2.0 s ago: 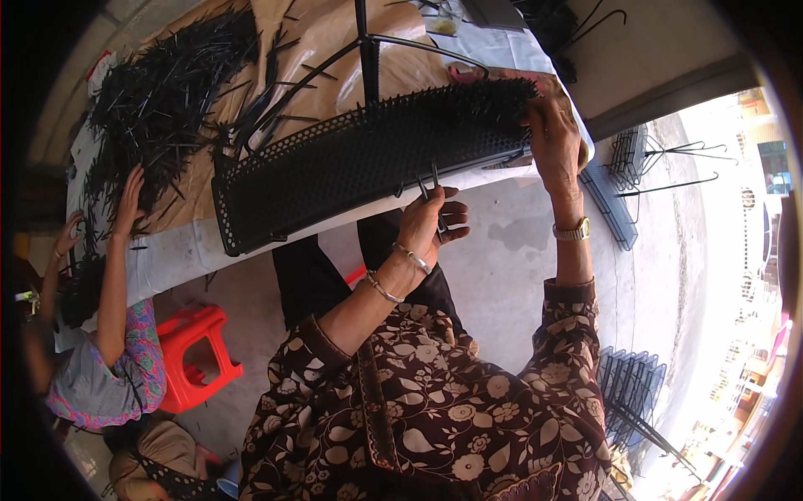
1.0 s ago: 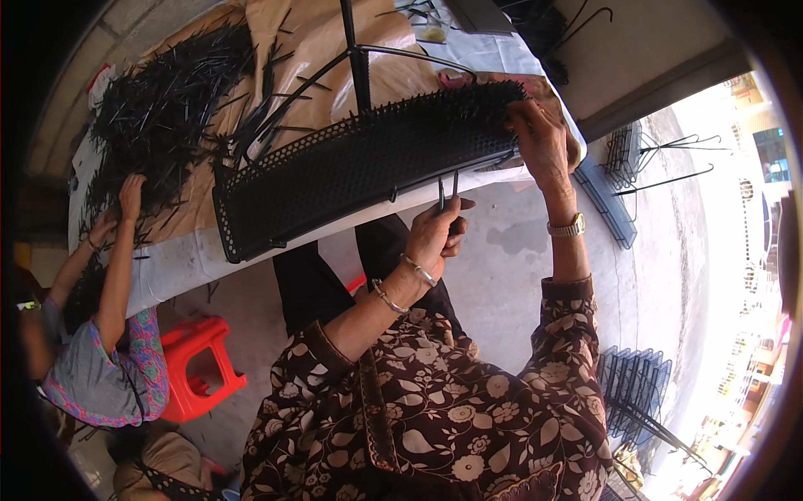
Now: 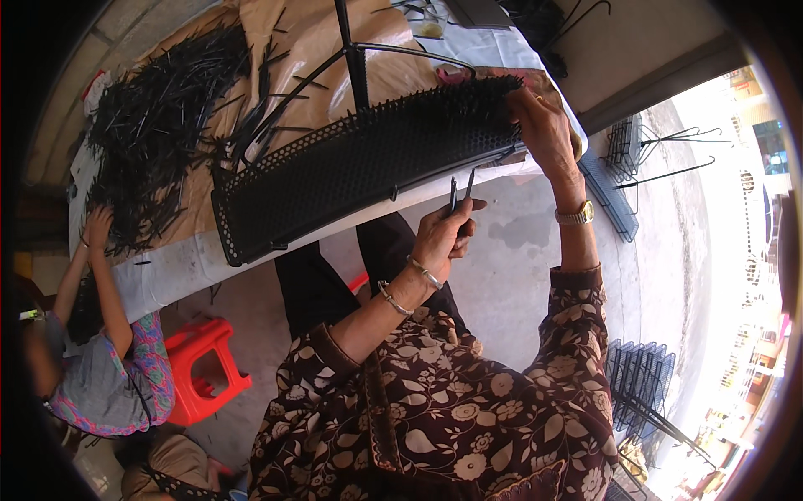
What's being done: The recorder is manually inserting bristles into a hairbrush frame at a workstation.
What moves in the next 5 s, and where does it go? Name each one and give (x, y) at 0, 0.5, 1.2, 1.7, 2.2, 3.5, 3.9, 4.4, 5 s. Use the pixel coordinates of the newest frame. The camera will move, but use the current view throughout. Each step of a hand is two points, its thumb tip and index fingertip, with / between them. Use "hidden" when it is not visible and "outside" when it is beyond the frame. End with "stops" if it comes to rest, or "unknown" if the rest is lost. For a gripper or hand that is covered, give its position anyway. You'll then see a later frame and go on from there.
few black plastic bristles: (460, 192) (459, 191) (458, 191) (453, 189) (425, 178) (453, 182) (465, 194) stops
right hand: (518, 108)/(514, 101) (510, 107)/(506, 99) (507, 115)/(504, 110) (483, 165)/(483, 155) (530, 120)/(535, 114) (473, 174)/(472, 171) (482, 182)/(478, 185) (540, 131)/(543, 115) (533, 120)/(531, 116)

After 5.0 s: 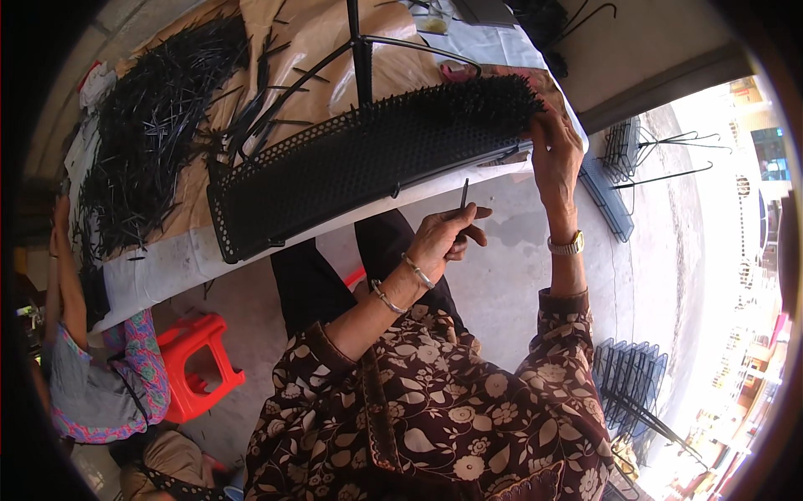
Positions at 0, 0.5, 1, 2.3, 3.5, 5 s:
left hand: (474, 206)/(488, 218) (478, 211)/(491, 222) (481, 208)/(494, 218) (464, 205)/(481, 212) (182, 175)/(203, 168) (173, 167)/(184, 176)
right hand: (538, 123)/(537, 118) (522, 126)/(521, 118) (514, 145)/(514, 131) (484, 113)/(486, 101) (167, 156)/(147, 148) (177, 136)/(201, 134)

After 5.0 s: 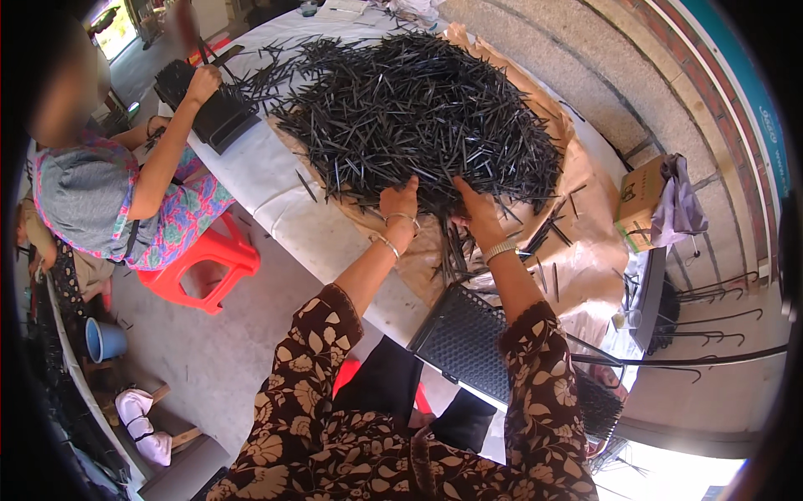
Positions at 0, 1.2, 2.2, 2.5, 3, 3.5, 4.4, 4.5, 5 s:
left hand: (414, 176)/(406, 190) (479, 224)/(466, 206) (462, 199)/(440, 208) (469, 211)/(448, 215) (475, 194)/(452, 199) (491, 171)/(498, 185) (475, 157)/(481, 165) (477, 154)/(483, 162) (474, 146)/(480, 152)
right hand: (453, 174)/(458, 194) (476, 212)/(474, 204) (476, 207)/(478, 210) (475, 213)/(481, 217) (471, 206)/(472, 210) (487, 198)/(494, 185) (493, 225)/(533, 192) (496, 223)/(537, 192) (511, 220)/(529, 205)

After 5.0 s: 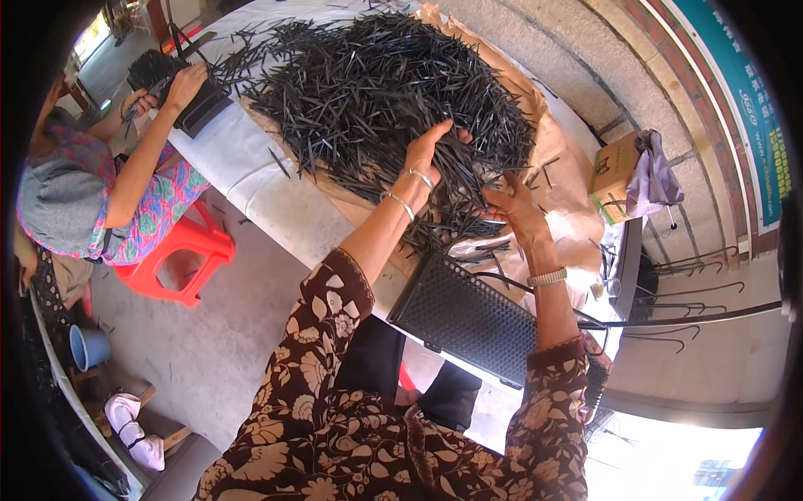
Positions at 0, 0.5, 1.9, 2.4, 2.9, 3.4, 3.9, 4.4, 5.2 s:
thick bundle of black plastic bristles: (457, 163) (434, 154) (448, 187) (423, 206) (429, 182) (421, 186) (415, 202) (407, 204) (386, 201)
left hand: (449, 119)/(456, 125) (441, 113)/(440, 116) (454, 214)/(440, 185) (441, 209)/(437, 212) (449, 180)/(444, 166) (437, 203)/(426, 180) (436, 215)/(416, 182) (408, 175)/(407, 177) (407, 207)/(397, 196)
right hand: (487, 190)/(505, 177) (437, 209)/(424, 193) (452, 153)/(459, 149) (533, 124)/(515, 126) (444, 156)/(442, 158) (467, 158)/(431, 157) (432, 174)/(419, 168) (433, 210)/(435, 203) (459, 208)/(455, 205)

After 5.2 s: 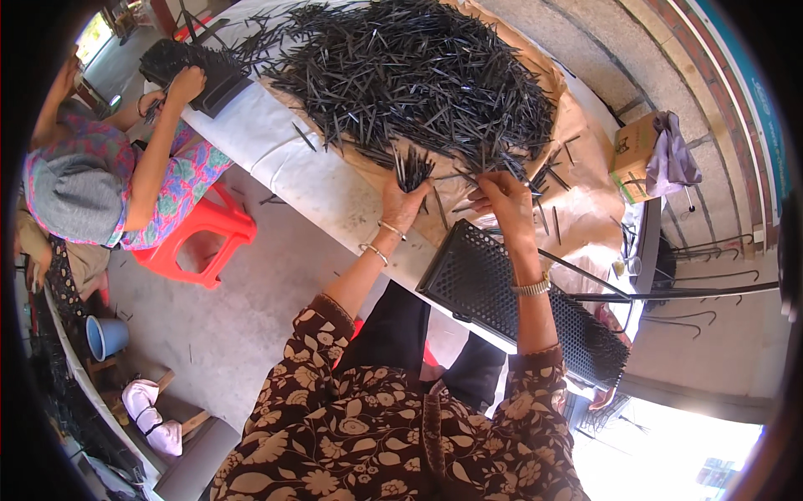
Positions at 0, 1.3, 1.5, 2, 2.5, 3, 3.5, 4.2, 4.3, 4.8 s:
thick bundle of black plastic bristles: (412, 173) (409, 191) (402, 178) (501, 316) (533, 379) (534, 395) (537, 397) (548, 393) (551, 395) (544, 405)
left hand: (432, 179)/(422, 168) (427, 200)/(420, 192) (417, 174)/(413, 174) (514, 315)/(516, 314) (538, 388)/(533, 393) (536, 406)/(531, 409) (535, 413)/(533, 411) (554, 406)/(550, 405) (555, 407)/(551, 407) (549, 417)/(541, 417)
right hand: (486, 179)/(481, 176) (536, 310)/(532, 306) (551, 324)/(547, 320) (598, 385)/(595, 379) (612, 369)/(612, 370) (599, 352)/(606, 351) (574, 374)/(574, 367) (594, 383)/(595, 380) (599, 388)/(601, 385) (602, 362)/(605, 360)

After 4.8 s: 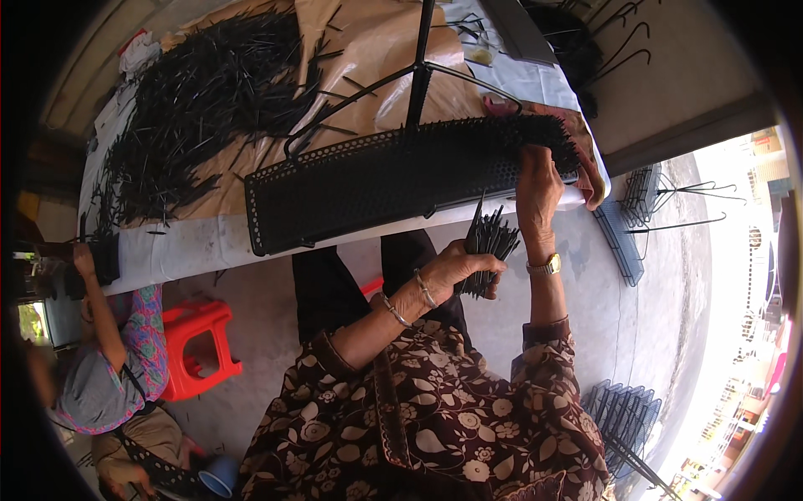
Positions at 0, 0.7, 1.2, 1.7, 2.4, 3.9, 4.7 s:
thick bundle of black plastic bristles: (486, 253) (483, 254) (480, 236) (469, 240) (461, 228) (435, 218) (418, 216)
left hand: (503, 263)/(499, 268) (498, 269)/(495, 273) (494, 253)/(487, 254) (486, 256)/(483, 255) (477, 227)/(480, 236) (458, 222)/(460, 215) (439, 214)/(441, 215)
right hand: (526, 152)/(527, 148) (500, 187)/(499, 180) (503, 172)/(501, 180) (543, 154)/(543, 156) (511, 143)/(516, 143) (485, 180)/(485, 187) (509, 145)/(508, 143)

